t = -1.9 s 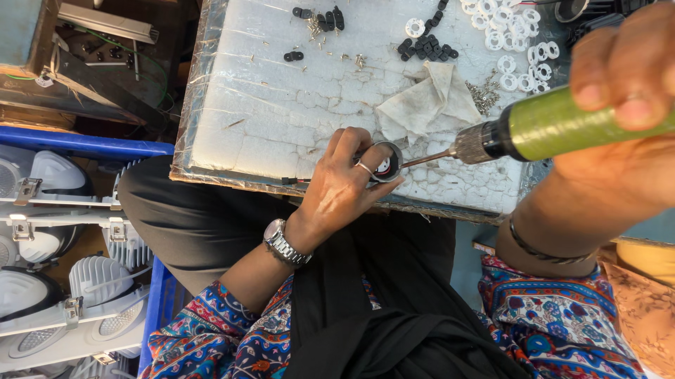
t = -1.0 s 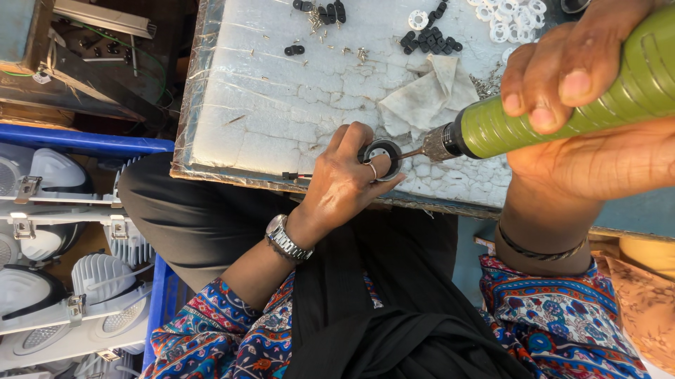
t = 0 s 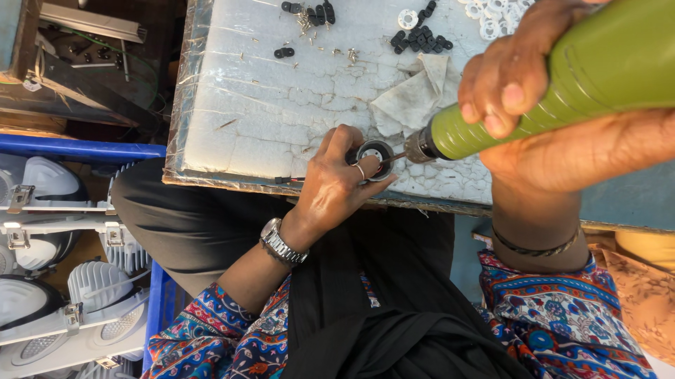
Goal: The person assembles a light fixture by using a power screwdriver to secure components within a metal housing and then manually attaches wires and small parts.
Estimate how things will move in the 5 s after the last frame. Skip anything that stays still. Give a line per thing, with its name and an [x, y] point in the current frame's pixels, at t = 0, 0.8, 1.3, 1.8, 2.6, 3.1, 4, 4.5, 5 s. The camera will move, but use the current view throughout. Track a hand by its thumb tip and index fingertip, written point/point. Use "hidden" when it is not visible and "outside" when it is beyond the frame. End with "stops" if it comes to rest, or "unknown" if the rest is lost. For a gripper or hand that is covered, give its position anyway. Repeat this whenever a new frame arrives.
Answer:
green power screwdriver: [527, 103] [533, 107] [528, 119] [531, 105] [519, 107] [516, 118] [509, 67] [513, 67] [519, 72]
right hand: outside/[570, 36] outside/[561, 37] outside/[561, 45] outside/[567, 64] outside/[562, 30] outside/[577, 69] outside/[503, 89] outside/[498, 74] outside/[513, 91]

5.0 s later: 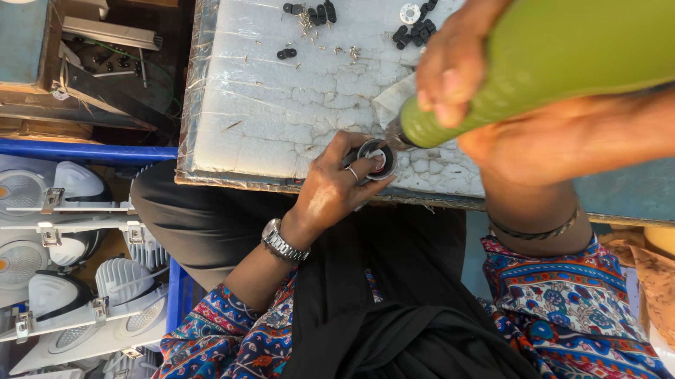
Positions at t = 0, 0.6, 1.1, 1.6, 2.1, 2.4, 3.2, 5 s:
green power screwdriver: [506, 69] [560, 112] [513, 127] [520, 109] [520, 85] [521, 92] [573, 100] hidden
left hand: [387, 178]/[378, 158] [382, 190]/[376, 168] [384, 193]/[374, 179] [381, 194]/[373, 178] [381, 197]/[375, 172] [382, 193]/[376, 164] [374, 158]/[367, 153] [365, 182]/[368, 153]
right hand: outside/[503, 88] outside/[635, 96] [617, 110]/[563, 122] outside/[542, 46] outside/[518, 88] outside/[563, 55] outside/[652, 58] unknown

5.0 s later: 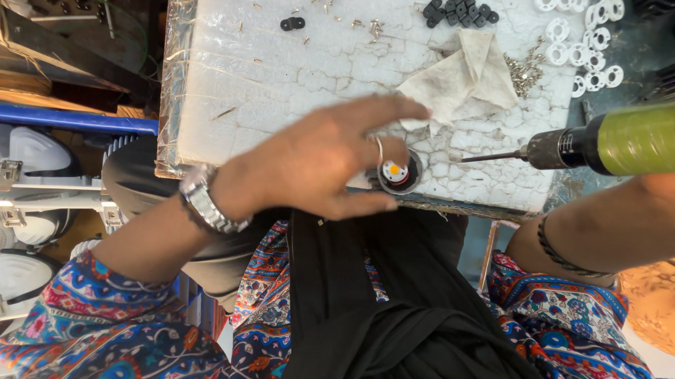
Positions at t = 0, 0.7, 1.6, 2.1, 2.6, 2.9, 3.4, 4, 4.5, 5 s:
green power screwdriver: hidden [611, 142] [608, 140] [623, 77] [583, 11] [581, 14] [648, 144] [621, 144] [614, 148] [620, 147]
round black LED light housing: [397, 172] [400, 185] [396, 182] [396, 172] [385, 155] [384, 153] [382, 150] [387, 153] stops
left hand: [380, 192]/[386, 158] [374, 202]/[381, 185] [375, 194]/[387, 181] [375, 189]/[379, 177] [364, 176]/[375, 160] [369, 175]/[379, 158] [398, 198]/[378, 152] [394, 182]/[362, 175] [397, 182]/[360, 174] [391, 183]/[366, 167]

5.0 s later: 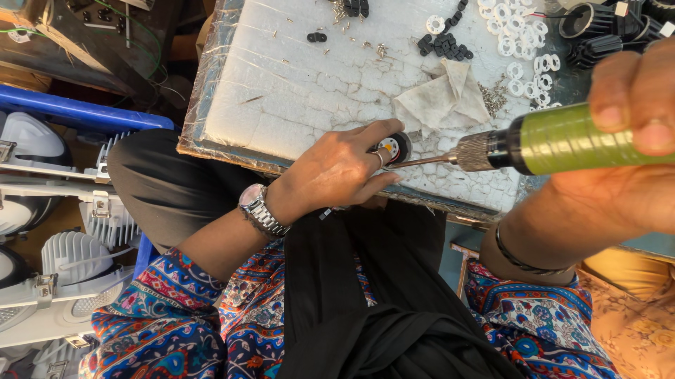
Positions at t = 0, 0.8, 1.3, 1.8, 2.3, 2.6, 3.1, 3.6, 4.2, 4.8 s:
green power screwdriver: [572, 139] [546, 124] [561, 126] [569, 138] [569, 133] [565, 135] [569, 132] [555, 123] [545, 112] [542, 110]
left hand: [392, 178]/[371, 164] [385, 179]/[368, 167] [391, 180]/[385, 155] [400, 173]/[383, 158] [393, 172]/[378, 162] [392, 171]/[382, 158] [393, 184]/[376, 162] [390, 181]/[377, 163] [391, 178]/[384, 158] [390, 178]/[383, 158]
right hand: outside/[663, 147] [661, 128]/[620, 124] outside/[636, 128] outside/[644, 141] outside/[644, 133] outside/[639, 133] outside/[636, 127] outside/[617, 112] outside/[606, 102] outside/[603, 93]

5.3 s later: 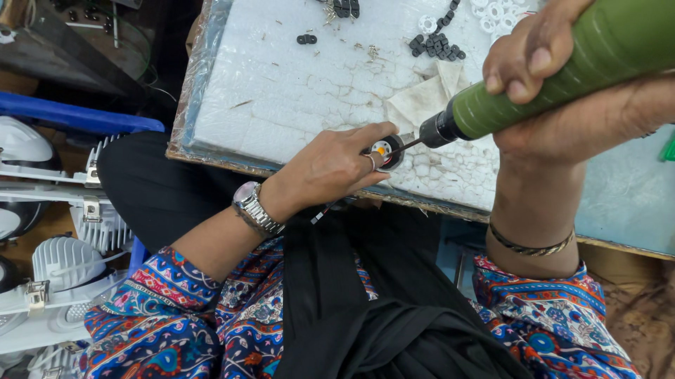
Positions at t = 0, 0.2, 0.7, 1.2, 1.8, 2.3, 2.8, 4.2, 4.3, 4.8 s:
green power screwdriver: [536, 84] [536, 98] [532, 99] [531, 97] [533, 93] [540, 112] [531, 116] [528, 104] [529, 103] [536, 110]
left hand: [383, 181]/[376, 160] [383, 181]/[376, 160] [380, 180]/[380, 157] [382, 181]/[378, 161] [383, 181]/[386, 158] [380, 181]/[382, 154] [385, 180]/[402, 123] [389, 185]/[404, 128] stops
right hand: outside/[561, 75] outside/[585, 42] outside/[574, 66] outside/[559, 96] outside/[566, 78] outside/[593, 94] outside/[580, 107] outside/[550, 94] outside/[553, 94] [640, 107]/[587, 101]

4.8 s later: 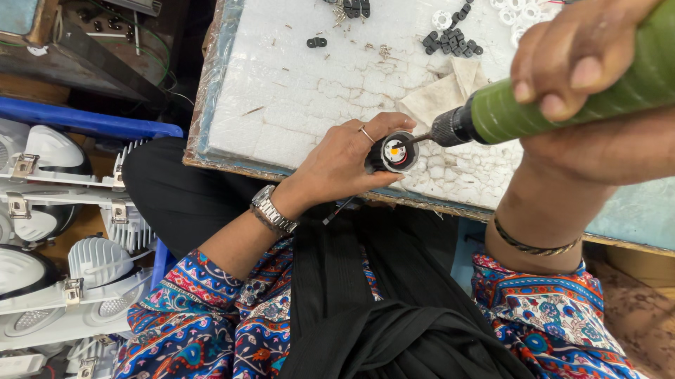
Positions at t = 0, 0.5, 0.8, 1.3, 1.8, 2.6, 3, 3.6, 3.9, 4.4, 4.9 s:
green power screwdriver: [548, 97] [587, 105] [565, 108] [536, 112] [613, 88] hidden hidden hidden hidden hidden hidden
round black LED light housing: [394, 153] [394, 149] [393, 149] [388, 151] [392, 149] [396, 161] [452, 213] [462, 234] [464, 241] [454, 250] [443, 239]
left hand: [396, 179]/[409, 123] [389, 177]/[393, 149] [389, 178]/[395, 154] [383, 169]/[377, 161] [389, 179]/[389, 143] [402, 180]/[409, 125] [460, 237]/[476, 195] [471, 264]/[490, 233] [473, 274]/[492, 246] [465, 285]/[484, 241] [456, 289]/[466, 216]
right hand: [667, 90]/[607, 85] [673, 95]/[667, 83] [661, 92]/[650, 86] [637, 96]/[620, 96] outside/[673, 55] [460, 163]/[468, 158] [426, 206]/[434, 196] [426, 228]/[435, 216] [438, 231]/[442, 223] [429, 253]/[441, 237] [448, 261]/[456, 261]

